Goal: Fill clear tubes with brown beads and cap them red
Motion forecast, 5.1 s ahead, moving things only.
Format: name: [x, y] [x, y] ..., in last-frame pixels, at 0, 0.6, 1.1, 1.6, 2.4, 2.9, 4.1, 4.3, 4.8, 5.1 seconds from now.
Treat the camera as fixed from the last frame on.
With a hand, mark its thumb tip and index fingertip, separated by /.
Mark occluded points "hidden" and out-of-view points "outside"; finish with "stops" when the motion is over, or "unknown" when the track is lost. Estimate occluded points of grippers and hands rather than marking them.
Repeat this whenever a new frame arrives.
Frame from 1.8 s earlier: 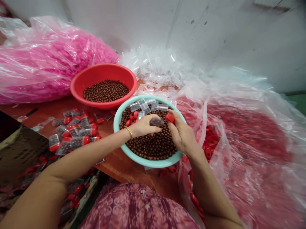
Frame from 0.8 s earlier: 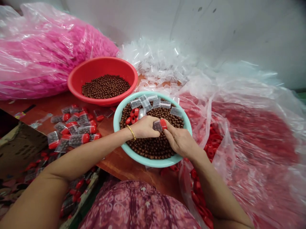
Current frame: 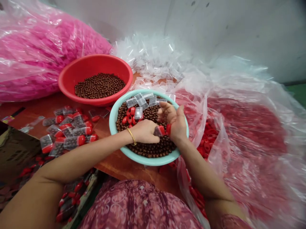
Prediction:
clear plastic tube: [139, 113] [139, 113] [139, 113] [137, 116] [157, 117] [159, 121] [160, 138] [157, 137] [100, 119] hidden
red cap: hidden hidden hidden hidden [178, 107] [171, 113] [166, 139] [163, 137] [106, 114] hidden
left hand: [157, 138]/[152, 137] [150, 135]/[148, 134] [119, 115]/[125, 110] [136, 115]/[139, 117] [158, 123]/[158, 122] [165, 129]/[163, 122] [159, 144]/[158, 138] [157, 141]/[155, 135] [113, 124]/[109, 120] unknown
right hand: [180, 107]/[156, 101] [157, 109]/[147, 107] [141, 118]/[143, 116] [141, 130]/[141, 128] [178, 113]/[176, 113] [174, 116]/[166, 110] [169, 107]/[151, 101] [167, 106]/[151, 102] [143, 122]/[141, 123] [134, 128]/[135, 126]

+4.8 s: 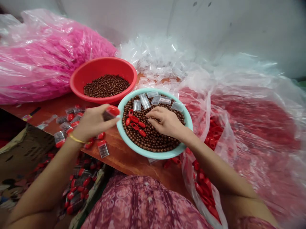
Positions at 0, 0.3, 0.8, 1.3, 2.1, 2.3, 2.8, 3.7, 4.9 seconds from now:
clear plastic tube: [137, 106] [137, 106] [138, 106] [146, 109] [162, 115] [161, 112] [157, 114] [162, 131] hidden
red cap: hidden hidden [152, 120] [180, 104] [169, 107] [171, 106] [164, 112] [168, 131] hidden
right hand: [148, 118]/[145, 119] [139, 125]/[140, 124] [156, 125]/[158, 127] [179, 110]/[176, 104] [170, 109]/[164, 106] [170, 109]/[164, 105] [164, 117]/[159, 109] [172, 105]/[154, 101] [159, 118]/[158, 121]

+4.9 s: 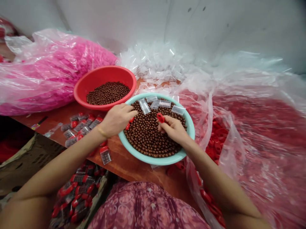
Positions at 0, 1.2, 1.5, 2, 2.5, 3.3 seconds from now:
clear plastic tube: [144, 106] [145, 129] [151, 127] [163, 122] [161, 121] [160, 120]
red cap: [161, 118] [183, 108] [189, 106] [178, 109] [176, 114] [168, 116]
left hand: [131, 115]/[135, 113] [145, 131]/[141, 131] [154, 130]/[154, 131] [167, 130]/[166, 122] [169, 129]/[166, 124] [166, 127]/[163, 123]

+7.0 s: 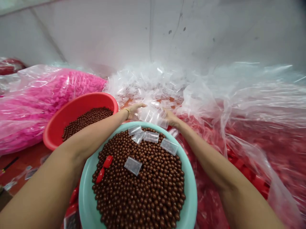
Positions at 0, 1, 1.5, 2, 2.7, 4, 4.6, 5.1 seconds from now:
handful of clear tubes: [153, 115] [138, 142] [126, 151] stops
clear plastic tube: hidden hidden hidden hidden [126, 182] [143, 188] [142, 191] [138, 200]
red cap: hidden hidden hidden hidden [162, 206] [173, 178] [153, 186] [146, 199]
right hand: [153, 120]/[152, 112] [152, 143]/[151, 117] [109, 191]/[114, 183] [100, 171]/[102, 174] [157, 196]/[158, 190] [174, 191]/[164, 171] [156, 197]/[148, 175] [148, 217]/[140, 182]

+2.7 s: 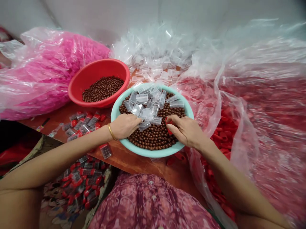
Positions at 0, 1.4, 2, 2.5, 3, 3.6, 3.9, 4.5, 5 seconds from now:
clear plastic tube: [142, 123] [157, 120] [157, 119] [156, 122] [158, 129] [146, 128] hidden hidden hidden
red cap: [170, 130] [180, 108] [167, 112] [162, 118] [164, 127] [153, 126] hidden hidden hidden
handful of red caps: hidden hidden hidden hidden hidden hidden hidden [227, 123] [210, 109]
clear plastic tube: hidden hidden hidden hidden hidden hidden [147, 127] [147, 127] [154, 132]
left hand: [138, 125]/[138, 123] [159, 127]/[161, 112] [161, 126]/[165, 120] [163, 128]/[162, 126] [162, 136]/[158, 135] [152, 131]/[148, 131] unknown
right hand: [167, 124]/[167, 124] [181, 112]/[173, 109] [170, 113]/[161, 110] [165, 123]/[157, 112] [170, 95]/[149, 97] [199, 103]/[180, 98] unknown

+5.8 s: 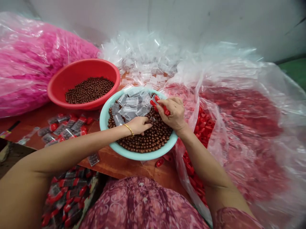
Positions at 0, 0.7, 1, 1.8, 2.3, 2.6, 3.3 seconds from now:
clear plastic tube: [146, 126] [149, 118] [150, 117] [149, 122] [151, 132] [151, 135] hidden
red cap: hidden [165, 111] [158, 111] [150, 117] [154, 131] [155, 135] hidden
left hand: [151, 125]/[150, 127] [153, 126]/[153, 118] [152, 126]/[152, 119] [151, 127]/[149, 125] [149, 139]/[149, 136] [149, 140]/[149, 137] unknown
right hand: [156, 106]/[155, 105] [162, 100]/[154, 102] [158, 107]/[152, 108] [153, 121]/[146, 112] [158, 104]/[141, 99] [155, 105]/[136, 104] [164, 113]/[162, 110]

